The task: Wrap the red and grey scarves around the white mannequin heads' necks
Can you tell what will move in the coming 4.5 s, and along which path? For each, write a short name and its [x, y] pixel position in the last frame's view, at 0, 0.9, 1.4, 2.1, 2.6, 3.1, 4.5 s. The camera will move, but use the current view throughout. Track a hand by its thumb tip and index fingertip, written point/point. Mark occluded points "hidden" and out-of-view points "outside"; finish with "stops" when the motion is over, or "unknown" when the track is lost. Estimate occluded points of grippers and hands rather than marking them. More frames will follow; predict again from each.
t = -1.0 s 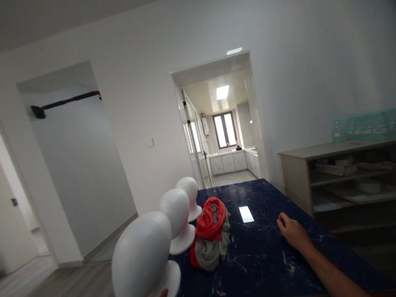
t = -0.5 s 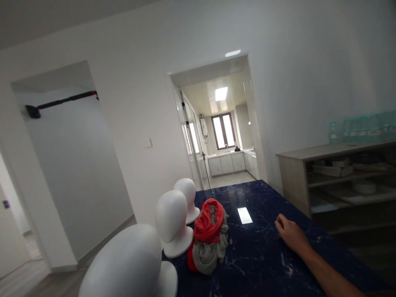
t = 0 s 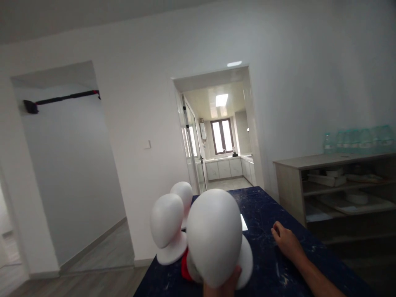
white mannequin head: [215, 239] [232, 209] [232, 217] stops
red scarf: [205, 226] [205, 226] [203, 224] [201, 214] [194, 203] [215, 206] [236, 209]
left hand: [239, 261]/[226, 247] [240, 232]/[228, 223] [219, 239]/[217, 223] [199, 184]/[200, 189] [194, 165]/[198, 166] [199, 178]/[209, 177] [234, 183]/[232, 191]
right hand: [273, 228]/[274, 233] [273, 228]/[274, 233] [273, 229]/[274, 233] [273, 229]/[274, 233] [273, 216]/[273, 219] [218, 204]/[216, 199] [233, 177]/[226, 175]

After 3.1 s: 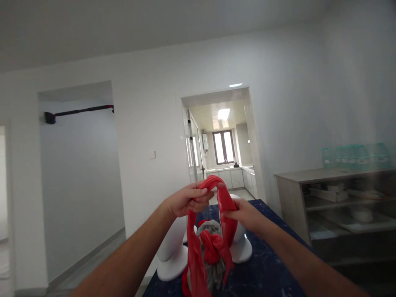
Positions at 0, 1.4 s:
red scarf: [220, 219] [239, 221]
left hand: [207, 192]/[215, 190] [238, 197]/[235, 204]
right hand: [222, 216]/[221, 212] [236, 191]/[230, 188]

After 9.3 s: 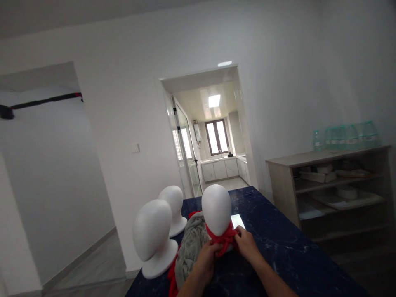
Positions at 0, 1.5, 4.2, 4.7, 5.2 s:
white mannequin head: [217, 213] [216, 214] [253, 197] [247, 189] [243, 185]
red scarf: [225, 239] [227, 238] [248, 216] [246, 205] [245, 199]
left hand: [225, 248]/[223, 242] [227, 253]/[214, 228] [236, 257]/[237, 235] [231, 258]/[241, 251] [236, 252]/[241, 256]
right hand: [236, 234]/[233, 236] [250, 249]/[244, 252] [255, 225]/[252, 206] unknown

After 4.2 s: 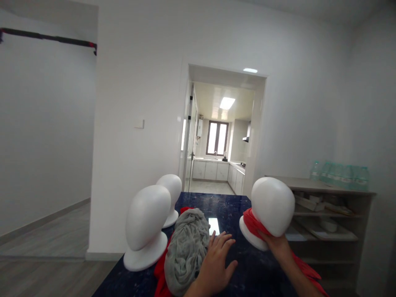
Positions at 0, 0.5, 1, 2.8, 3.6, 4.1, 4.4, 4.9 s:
white mannequin head: [270, 210] [253, 198] [245, 192] [258, 196] stops
white mannequin head: [147, 224] [147, 224] [147, 224] hidden [236, 227] [213, 218] [228, 223] [237, 228]
red scarf: [256, 226] [247, 213] [242, 206] [259, 211] stops
left hand: [233, 265]/[238, 243] [224, 265]/[236, 260] [228, 259]/[232, 265] unknown

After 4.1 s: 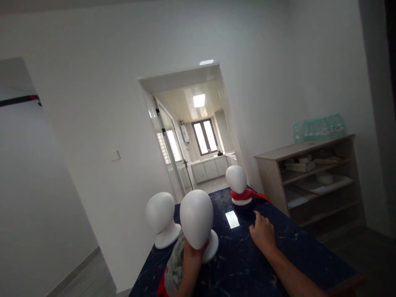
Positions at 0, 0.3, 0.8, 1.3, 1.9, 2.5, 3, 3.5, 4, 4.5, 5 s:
white mannequin head: [198, 224] [209, 224] [217, 225] [214, 234] stops
grey scarf: [175, 266] [175, 266] [175, 266] [182, 251] [163, 255] [161, 278] outside outside [166, 281] [240, 196] [255, 180]
left hand: [206, 239]/[191, 228] [217, 242]/[203, 230] [230, 248]/[216, 232] outside/[173, 287] [166, 217]/[173, 220] [166, 260]/[174, 240] [181, 238]/[186, 238] [179, 230]/[181, 222] [110, 154]/[117, 147] [105, 161]/[111, 150] [136, 187]/[150, 177]
right hand: [255, 224]/[255, 213] [254, 224]/[255, 212] [255, 226]/[256, 213] [254, 225]/[255, 214] [221, 240]/[219, 238] [198, 219]/[200, 220] [178, 261]/[177, 242] [173, 247]/[175, 237] [214, 232]/[226, 234] [253, 170]/[266, 179] [276, 161]/[286, 170]

